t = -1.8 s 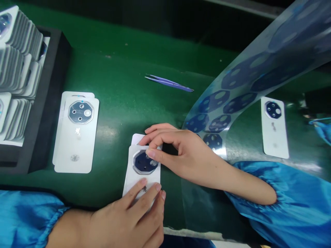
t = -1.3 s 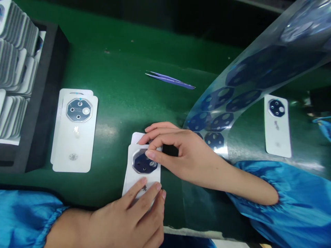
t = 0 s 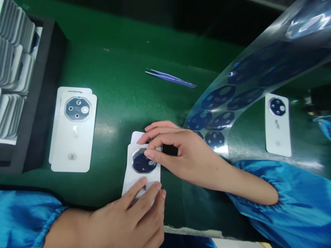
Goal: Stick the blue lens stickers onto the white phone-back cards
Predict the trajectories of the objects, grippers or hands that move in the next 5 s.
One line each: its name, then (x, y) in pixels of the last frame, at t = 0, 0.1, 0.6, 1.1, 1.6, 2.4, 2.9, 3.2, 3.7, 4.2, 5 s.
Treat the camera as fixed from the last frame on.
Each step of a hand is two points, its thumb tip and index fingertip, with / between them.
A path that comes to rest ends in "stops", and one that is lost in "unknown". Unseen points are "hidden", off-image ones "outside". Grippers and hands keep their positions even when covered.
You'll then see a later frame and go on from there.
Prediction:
blue lens sticker: (144, 161) (144, 161) (144, 161) (144, 161) (145, 160) (145, 161) (145, 160) (146, 161) (145, 160) (145, 161) (140, 177)
white phone-back card: (141, 180) (141, 181) (141, 181) (141, 181) (141, 180) (141, 180) (140, 180) (140, 180) (140, 180) (142, 180) (140, 205)
left hand: (156, 229)/(162, 210) (157, 227)/(163, 209) (157, 228)/(162, 210) (156, 226)/(162, 210) (157, 227)/(161, 211) (157, 226)/(162, 210) (156, 227)/(161, 210) (157, 227)/(161, 210) (157, 230)/(162, 211) (157, 228)/(161, 210) (142, 239)/(150, 225)
right hand: (145, 153)/(148, 160) (145, 153)/(149, 159) (146, 151)/(149, 159) (146, 151)/(149, 159) (147, 149)/(150, 158) (147, 150)/(150, 160) (146, 151)/(150, 160) (147, 151)/(149, 159) (146, 151)/(147, 158) (144, 153)/(147, 157) (152, 137)/(145, 136)

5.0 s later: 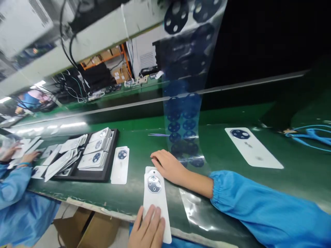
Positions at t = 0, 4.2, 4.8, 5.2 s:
blue lens sticker: (154, 184) (124, 153) stops
white phone-back card: (156, 203) (122, 165) stops
white phone-back card: (153, 189) hidden hidden (156, 198)
left hand: (161, 233)/(164, 219) (159, 151)/(160, 141) unknown

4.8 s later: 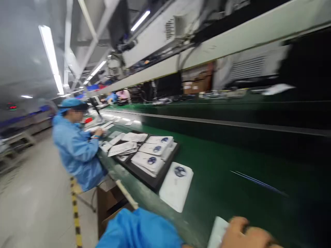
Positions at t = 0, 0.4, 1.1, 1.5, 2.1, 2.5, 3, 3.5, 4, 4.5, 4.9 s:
blue lens sticker: hidden (226, 217) (230, 236) (230, 237) (231, 236) (231, 237) (231, 236) (231, 236) (230, 238) (228, 236) (227, 236)

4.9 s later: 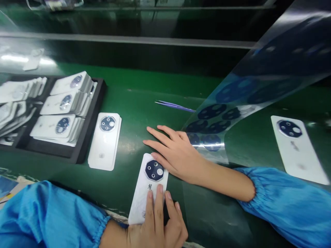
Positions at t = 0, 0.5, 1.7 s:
white phone-back card: (149, 189) (148, 197) (103, 160)
blue lens sticker: (155, 170) (153, 171) (109, 141)
small stack of white cards with blue lenses: (105, 142) (105, 142) (113, 154)
left hand: (174, 213)/(177, 205) (152, 216)/(149, 204) (101, 184)/(97, 173)
right hand: (155, 151)/(145, 143) (156, 152)/(146, 145) (104, 148)/(111, 143)

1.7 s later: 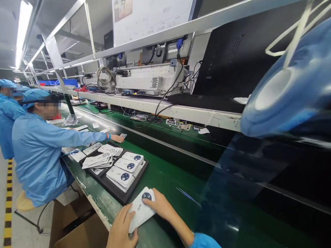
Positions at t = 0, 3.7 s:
white phone-back card: (141, 208) outside
blue lens sticker: (147, 198) outside
small stack of white cards with blue lenses: (143, 210) outside
left hand: (132, 228)/(136, 215) (135, 246)/(140, 229)
right hand: (144, 200)/(148, 200) outside

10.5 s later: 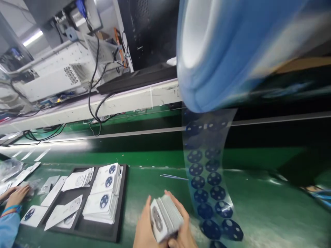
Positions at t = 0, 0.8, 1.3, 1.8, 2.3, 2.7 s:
stack of plain white phone-back cards: (165, 218) (133, 183) (134, 182) (135, 186) stops
right hand: (171, 239)/(172, 201) (164, 220)/(161, 207) (164, 221)/(160, 213) (163, 226)/(159, 217) (153, 230)/(153, 214) (149, 238)/(151, 215)

